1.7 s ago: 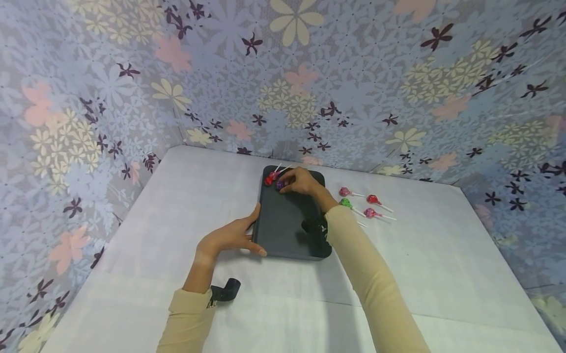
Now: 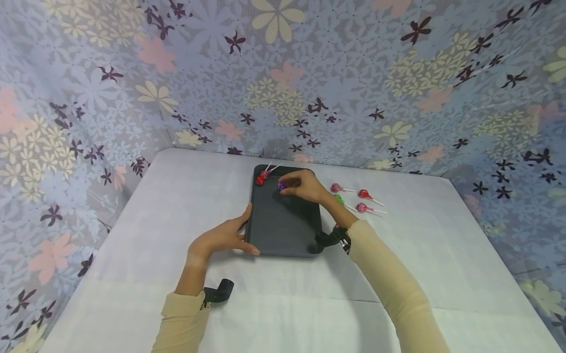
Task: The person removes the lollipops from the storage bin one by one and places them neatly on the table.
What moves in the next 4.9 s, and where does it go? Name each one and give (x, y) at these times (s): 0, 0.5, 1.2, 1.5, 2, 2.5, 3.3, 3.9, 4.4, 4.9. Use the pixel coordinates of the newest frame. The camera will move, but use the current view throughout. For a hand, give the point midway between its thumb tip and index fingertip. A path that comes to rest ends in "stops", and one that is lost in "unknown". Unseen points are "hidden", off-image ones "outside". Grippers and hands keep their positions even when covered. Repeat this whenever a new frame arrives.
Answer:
purple lollipop: (282, 186) (290, 192) (307, 197) (318, 200) (332, 205) (351, 214) (368, 222) (368, 225) stops
right hand: (287, 187) (295, 192) (312, 197) (323, 199) (338, 205) (356, 213) (372, 220) stops

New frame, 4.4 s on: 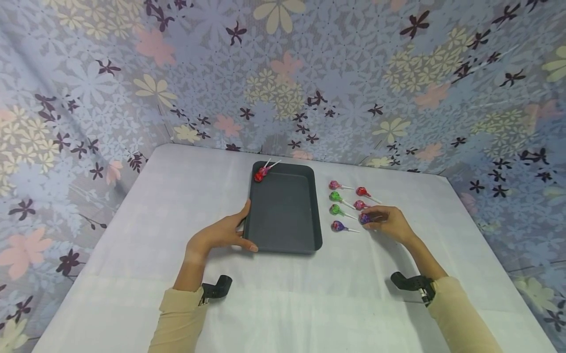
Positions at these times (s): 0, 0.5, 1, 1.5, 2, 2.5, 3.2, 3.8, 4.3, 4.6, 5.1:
right hand: (368, 218) (370, 218) (373, 212) (362, 200) (333, 187) (310, 184) (288, 176) (271, 175) (266, 173) (265, 175) (267, 180)

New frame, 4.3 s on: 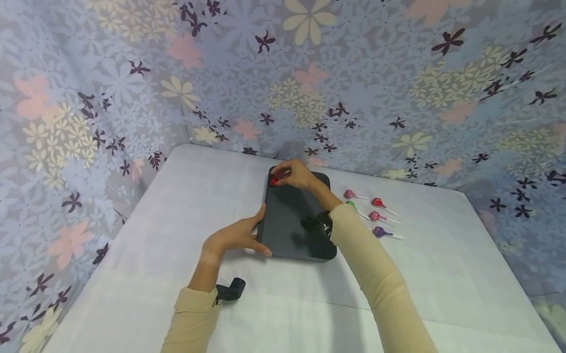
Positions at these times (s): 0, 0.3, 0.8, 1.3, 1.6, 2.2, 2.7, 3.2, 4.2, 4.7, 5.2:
red lollipop: (274, 181) (273, 182) (275, 186) (275, 189) (274, 191) (275, 192) (279, 193) (287, 198) (318, 210) (339, 221) (355, 231)
right hand: (282, 178) (281, 180) (282, 185) (282, 191) (281, 193) (282, 194) (285, 194) (292, 198) (323, 211) (344, 221) (360, 230)

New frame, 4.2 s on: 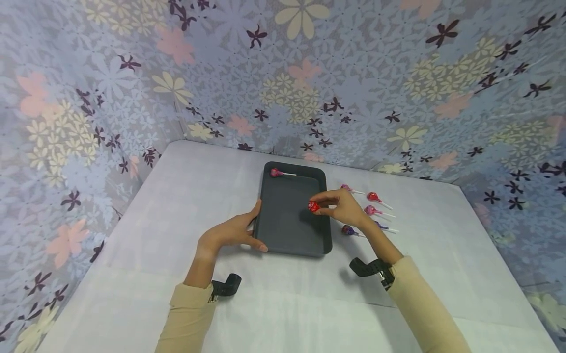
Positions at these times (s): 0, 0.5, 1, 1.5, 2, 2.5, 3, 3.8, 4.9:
red lollipop: (314, 206) (335, 216) (350, 226) (368, 234) (376, 237) stops
right hand: (319, 206) (340, 216) (355, 224) (373, 233) (381, 237) (382, 239) (383, 239) (386, 234) (344, 194)

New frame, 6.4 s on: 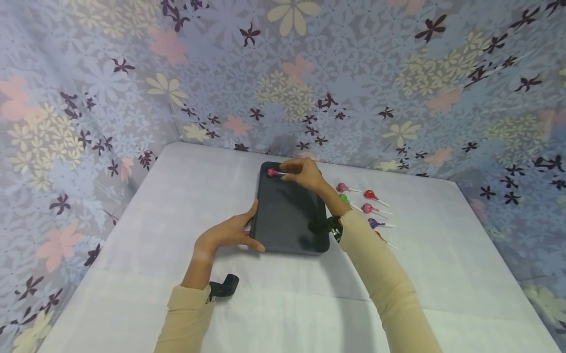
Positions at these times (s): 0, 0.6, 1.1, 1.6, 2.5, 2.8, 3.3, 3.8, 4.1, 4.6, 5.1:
pink lollipop: (272, 173) (272, 173) (272, 173) (272, 170) (267, 173) (267, 174) (266, 176) (272, 175) (280, 173) (287, 175) (290, 177)

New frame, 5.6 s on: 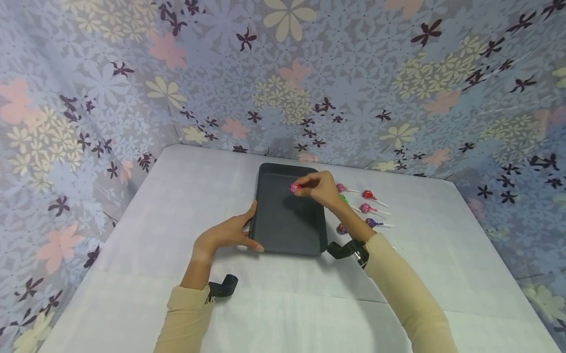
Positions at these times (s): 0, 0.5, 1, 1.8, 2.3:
pink lollipop: (296, 188) (310, 197) (324, 207) (349, 238) (349, 245)
right hand: (303, 189) (317, 198) (332, 209) (354, 238) (357, 245)

